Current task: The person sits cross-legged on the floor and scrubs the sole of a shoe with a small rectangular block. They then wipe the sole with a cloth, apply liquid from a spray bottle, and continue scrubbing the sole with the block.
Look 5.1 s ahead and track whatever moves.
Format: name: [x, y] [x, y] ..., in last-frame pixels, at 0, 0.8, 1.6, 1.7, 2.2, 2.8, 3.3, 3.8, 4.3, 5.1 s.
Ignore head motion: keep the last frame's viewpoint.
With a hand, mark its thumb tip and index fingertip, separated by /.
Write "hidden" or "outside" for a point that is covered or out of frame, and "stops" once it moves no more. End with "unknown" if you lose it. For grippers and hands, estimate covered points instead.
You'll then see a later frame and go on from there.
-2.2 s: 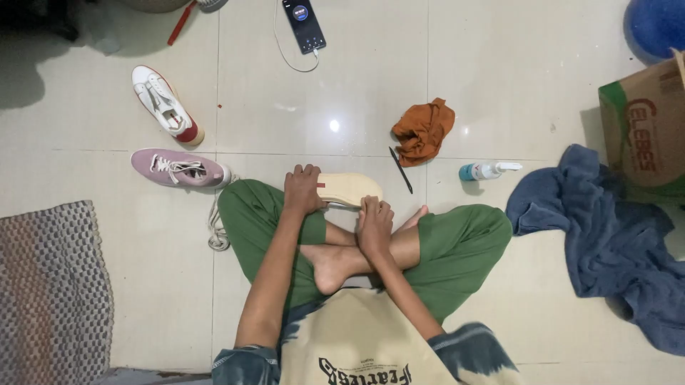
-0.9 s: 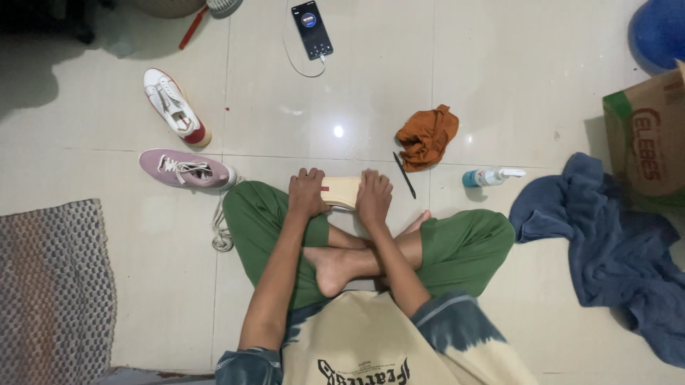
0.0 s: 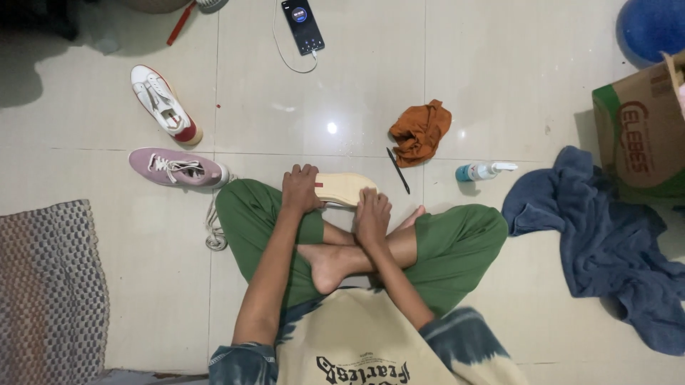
small rectangular scrubbing block: hidden [369, 198] hidden hidden hidden [362, 165] stops
right hand: [360, 202]/[366, 190] [362, 207]/[369, 195] [359, 207]/[365, 195] [358, 199]/[362, 188] [358, 193]/[363, 182] [356, 174]/[362, 163] [359, 192]/[365, 181] [359, 203]/[365, 191] [358, 174]/[363, 165] [357, 176]/[363, 166]

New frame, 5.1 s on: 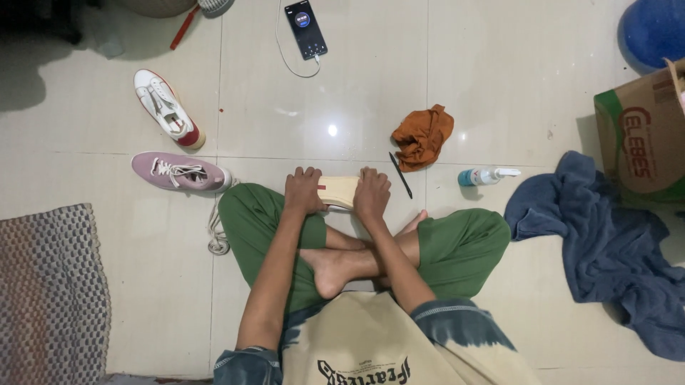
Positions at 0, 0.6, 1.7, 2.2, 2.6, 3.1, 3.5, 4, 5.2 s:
small rectangular scrubbing block: [366, 173] hidden hidden hidden hidden [368, 168] [369, 198] [365, 169] [369, 197]
right hand: [360, 181]/[366, 171] [358, 184]/[364, 174] [357, 194]/[364, 183] [359, 184]/[365, 175] [363, 206]/[369, 195] [361, 176]/[368, 168] [363, 206]/[368, 194] [360, 177]/[366, 169] [363, 206]/[368, 195]

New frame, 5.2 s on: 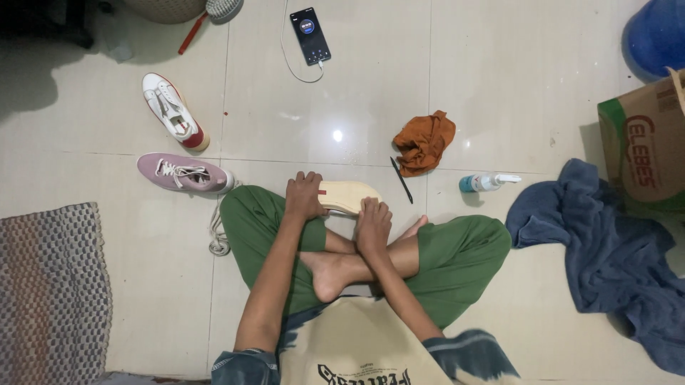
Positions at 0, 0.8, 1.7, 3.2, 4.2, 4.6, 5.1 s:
small rectangular scrubbing block: [368, 202] hidden [369, 199] hidden [367, 199] [366, 176] [367, 191]
right hand: [362, 210]/[368, 200] [363, 202]/[369, 192] [363, 208]/[370, 196] [362, 196]/[368, 188] [361, 209]/[368, 197] [361, 185]/[367, 176] [359, 197]/[365, 188]

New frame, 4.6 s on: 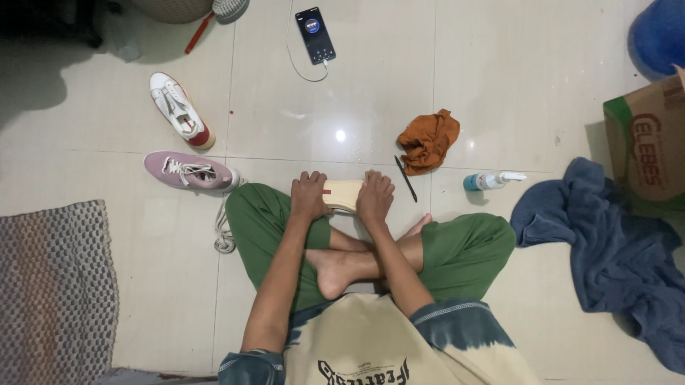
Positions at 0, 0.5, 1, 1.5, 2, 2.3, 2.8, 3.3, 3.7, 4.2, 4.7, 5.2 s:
small rectangular scrubbing block: [370, 175] [371, 190] [372, 204] [370, 174] [370, 176] [370, 177] [370, 189] [371, 202] [367, 174] hidden hidden hidden
right hand: [365, 184]/[371, 175] [363, 196]/[369, 187] [366, 212]/[371, 202] [365, 181]/[371, 176] [365, 204]/[370, 193] [366, 184]/[372, 177] [363, 199]/[368, 189] [365, 212]/[369, 202] [363, 182]/[368, 176] [365, 209]/[370, 200] [366, 196]/[371, 189] [364, 187]/[369, 181]

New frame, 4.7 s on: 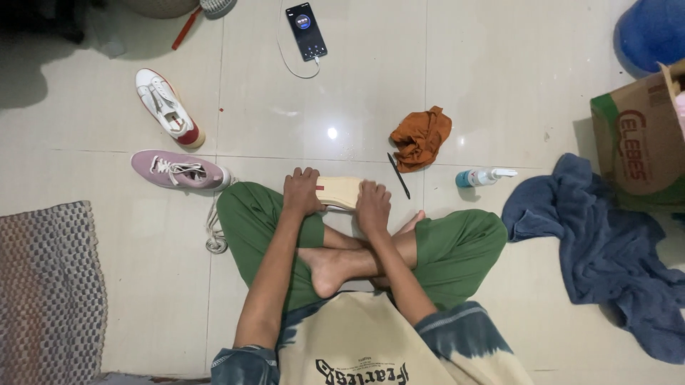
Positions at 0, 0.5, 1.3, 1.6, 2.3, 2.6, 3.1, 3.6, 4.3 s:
right hand: [361, 194]/[365, 187] [358, 185]/[363, 179] [359, 187]/[363, 180] [364, 198]/[368, 188] [361, 189]/[366, 180] [362, 202]/[367, 191] [362, 191]/[367, 182] [361, 177]/[367, 170] [359, 181]/[365, 173]

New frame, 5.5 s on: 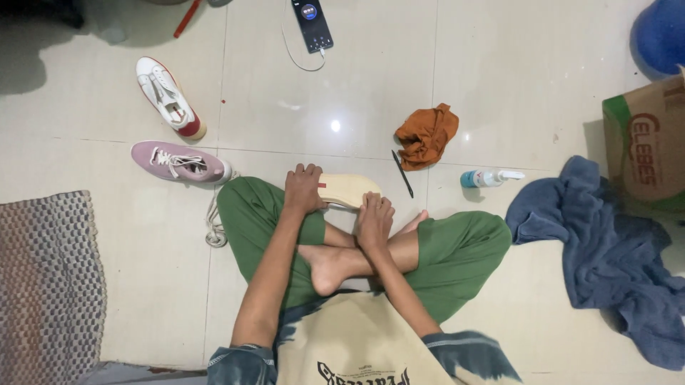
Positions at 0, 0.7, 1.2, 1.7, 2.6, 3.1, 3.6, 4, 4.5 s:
sneaker with cream sole: [339, 188] [339, 188] [339, 188] [338, 189] [339, 191] [340, 192] [340, 192] [339, 193] [321, 164]
small rectangular scrubbing block: hidden hidden [368, 165] [397, 173] [438, 184] [444, 181] stops
orange cloth: [427, 136] [427, 136] [427, 136] [427, 136] [427, 136] [429, 129] [360, 121] [353, 155] [406, 116]
left hand: [325, 206]/[318, 178] [325, 206]/[319, 177] [325, 205]/[319, 178] [326, 207]/[318, 178] [323, 206]/[318, 178] [325, 205]/[318, 181] [325, 205]/[319, 180] [323, 207]/[319, 180] [314, 189]/[293, 164]
right hand: [363, 205]/[369, 195] [362, 200]/[369, 189] [364, 172]/[371, 164] [360, 192]/[368, 181] [460, 179]/[461, 182] [401, 145]/[417, 115] [360, 140]/[353, 130] [363, 179]/[346, 169] [407, 123]/[404, 116]

